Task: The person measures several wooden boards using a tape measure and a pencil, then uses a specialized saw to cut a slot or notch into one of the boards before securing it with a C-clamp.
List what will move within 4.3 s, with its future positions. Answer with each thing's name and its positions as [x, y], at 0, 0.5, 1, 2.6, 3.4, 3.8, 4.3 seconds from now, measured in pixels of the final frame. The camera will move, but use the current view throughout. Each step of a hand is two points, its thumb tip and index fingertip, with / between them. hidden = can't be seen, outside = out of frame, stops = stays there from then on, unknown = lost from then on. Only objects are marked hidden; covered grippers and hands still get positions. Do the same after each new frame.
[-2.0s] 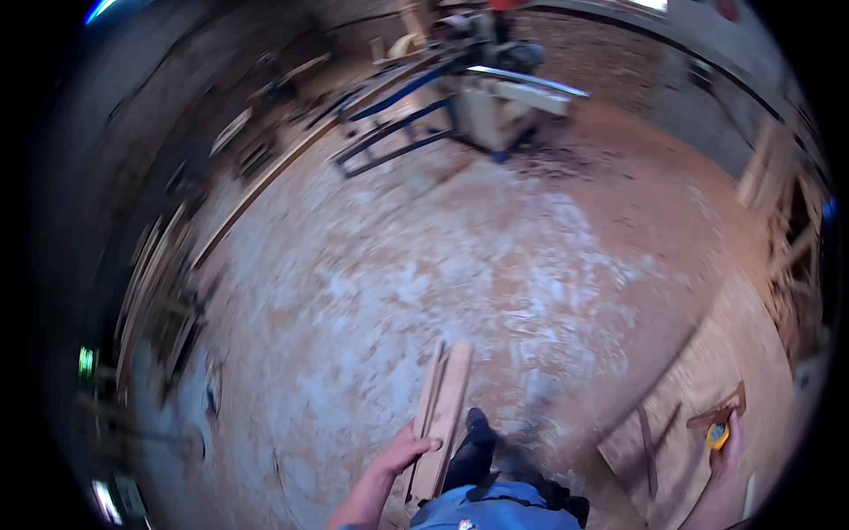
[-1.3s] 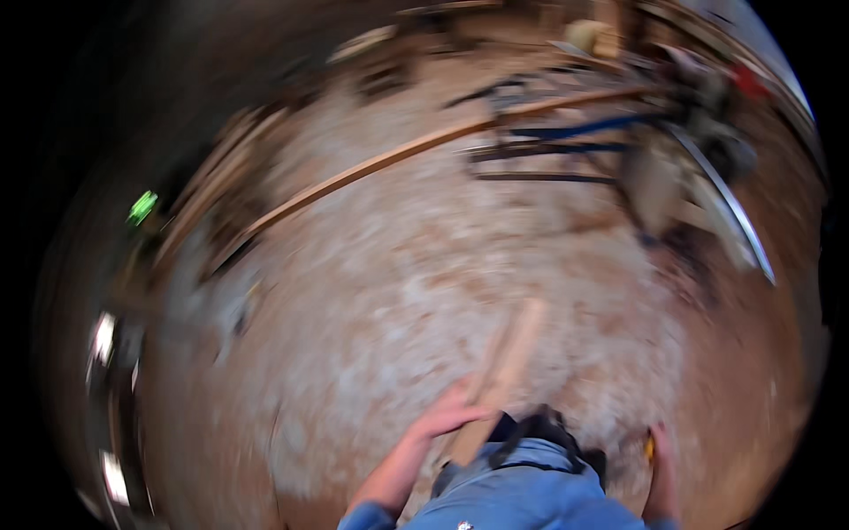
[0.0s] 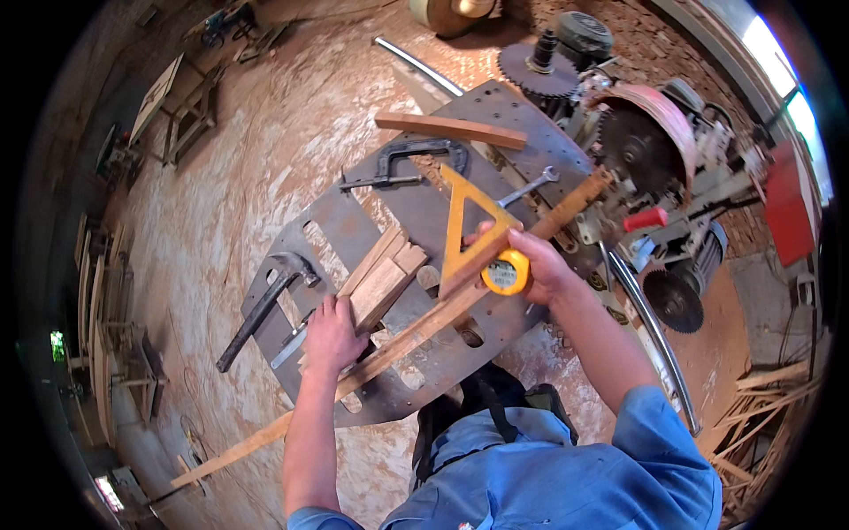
bundle of short wooden boards: [371, 291] [367, 302] [355, 288] hidden hidden hidden hidden
yellow triangle square: [470, 229] [413, 177] [404, 172] hidden hidden hidden hidden
yellow tape measure: [504, 272] [448, 217] [439, 224] hidden hidden hidden hidden
left hand: [361, 334]/[344, 304] [363, 346]/[339, 312] [330, 289]/[304, 268] outside outside outside [148, 507]/[148, 506]
right hand: [506, 229]/[479, 227] [431, 183]/[432, 198] [437, 244]/[430, 208] [205, 524]/[210, 525] [204, 484]/[206, 481] [170, 485]/[174, 483] [191, 504]/[194, 504]

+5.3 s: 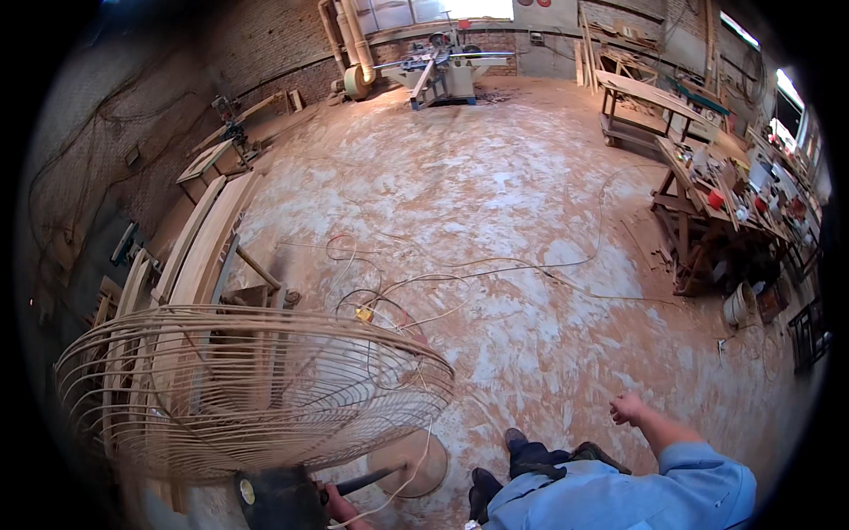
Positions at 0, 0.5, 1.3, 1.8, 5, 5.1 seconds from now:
dusty pedestal fan: [265, 417] [282, 471] [281, 493] [281, 493] hidden hidden
left hand: [328, 483]/[312, 479] [318, 477]/[304, 468] [339, 516]/[330, 515] [472, 390]/[476, 391] [430, 16]/[425, 16] [430, 17]/[424, 16]
right hand: [609, 401]/[607, 406] [612, 412]/[609, 419] [627, 347]/[626, 354] [592, 260]/[592, 267] unknown

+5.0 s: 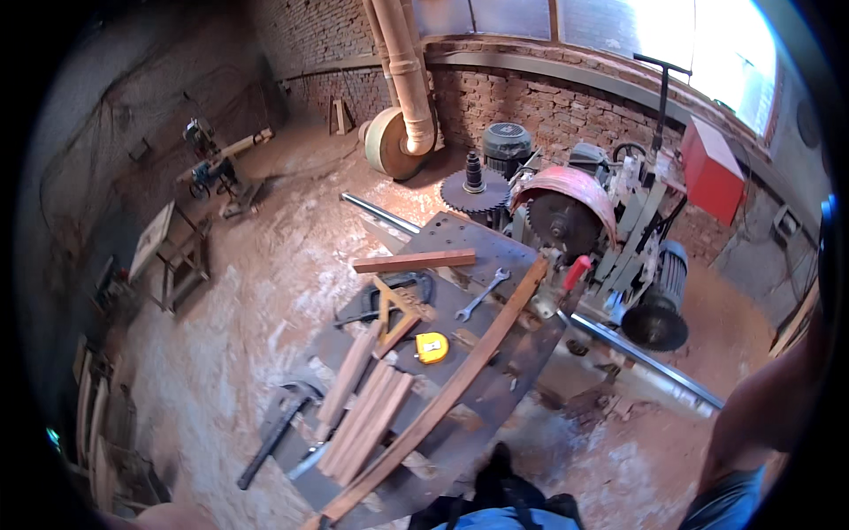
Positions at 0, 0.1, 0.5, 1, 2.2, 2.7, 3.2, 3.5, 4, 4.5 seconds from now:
silver open-end wrench: [483, 294] [483, 294] [483, 294] [486, 296] [324, 360] [316, 356] stops
left hand: [181, 525]/[127, 417] [189, 509]/[134, 405] [401, 429]/[391, 412] [411, 425]/[404, 409] [314, 374]/[312, 367] [359, 422]/[350, 412] [393, 454]/[378, 444] stops

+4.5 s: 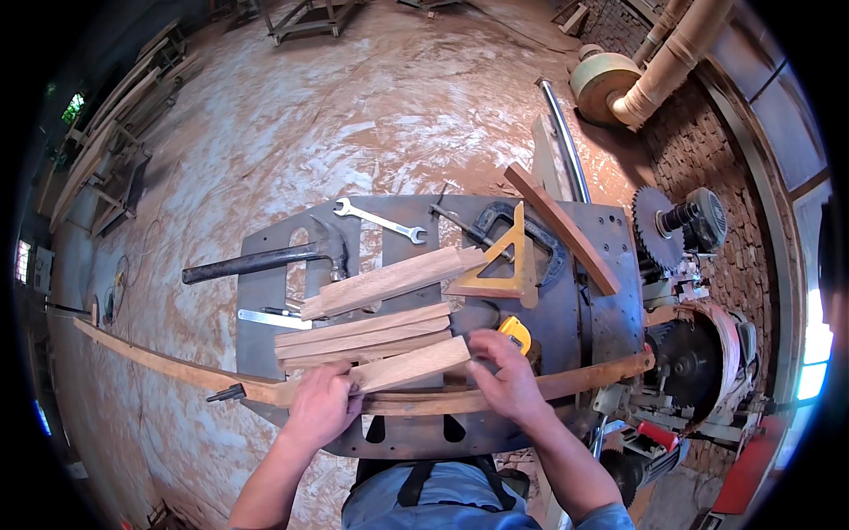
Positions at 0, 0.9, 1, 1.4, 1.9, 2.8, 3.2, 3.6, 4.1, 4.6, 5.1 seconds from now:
yellow tape measure: [515, 337] [442, 397] [425, 403] [357, 376] [361, 385] [249, 337] [251, 346] [258, 357] [260, 365] stops
left hand: [354, 396]/[349, 381] [456, 426]/[446, 368] [442, 426]/[435, 369] [356, 375]/[368, 342] [353, 371]/[353, 348] [269, 327]/[267, 328] [271, 330]/[270, 327] [276, 335]/[277, 333] [279, 331]/[273, 343] stops
right hand: [473, 364]/[477, 338] [444, 392]/[429, 375] [434, 394]/[426, 378] [412, 362]/[413, 342] [374, 379]/[367, 361] [478, 255]/[477, 260] [467, 264]/[469, 259] stops

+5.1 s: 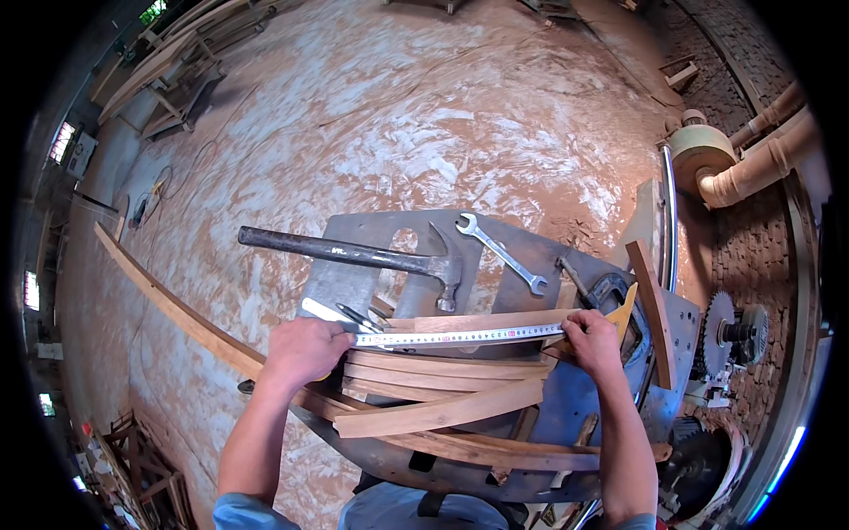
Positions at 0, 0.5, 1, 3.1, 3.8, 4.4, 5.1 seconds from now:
yellow tape measure: [317, 370] [303, 427] [297, 454] [316, 453] stops
black pen: [358, 317] [358, 317] [358, 317] [424, 395] [433, 414] stops
left hand: [349, 337]/[337, 346] [328, 399]/[320, 401] [322, 430]/[317, 431] [339, 431]/[345, 426] stops
right hand: [567, 323]/[570, 322] [574, 351]/[569, 343] [543, 380]/[547, 377] [409, 372]/[396, 364] [395, 421]/[403, 414] [389, 426]/[396, 417] [390, 424]/[396, 415]

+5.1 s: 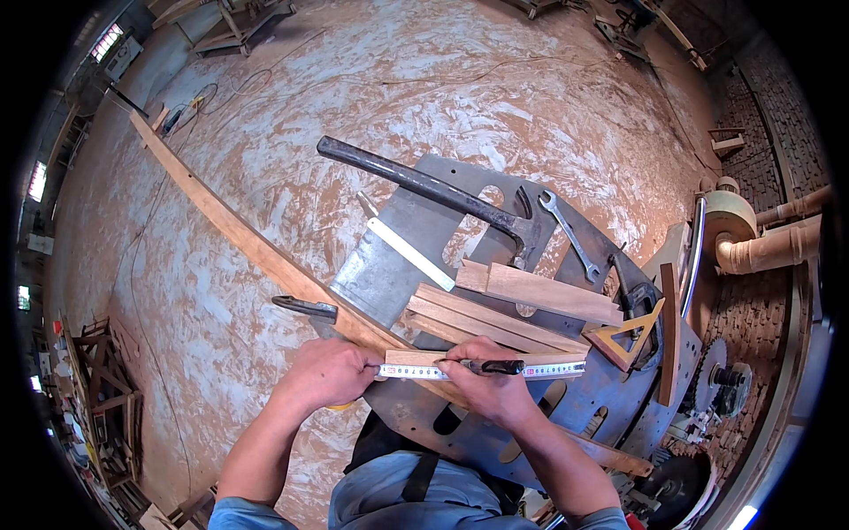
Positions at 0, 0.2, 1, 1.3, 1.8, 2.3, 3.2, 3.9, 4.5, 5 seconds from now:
yellow tape measure: [341, 397] [340, 397] [328, 398] [333, 400] [332, 399] [331, 399] [329, 396] [348, 419] [409, 418] [410, 417]
black pen: [486, 366] [505, 376] [472, 388] [473, 387] [473, 386] [474, 386] [474, 383] [512, 408] [605, 377] [621, 354]
left hand: [375, 370]/[377, 368] [372, 373]/[375, 370] [367, 371]/[354, 371] [373, 372]/[360, 374] [373, 371]/[359, 372] [373, 370]/[361, 372] [374, 368]/[361, 372] [393, 396]/[377, 397] [440, 384]/[428, 380] [439, 381]/[425, 379]
right hand: [442, 369]/[448, 362] [461, 369]/[463, 356] [469, 381]/[469, 378] [472, 380]/[475, 379] [472, 381]/[476, 380] [472, 380]/[472, 379] [473, 378]/[477, 378] [514, 400]/[512, 393] [602, 370]/[604, 358] [598, 344]/[589, 344]

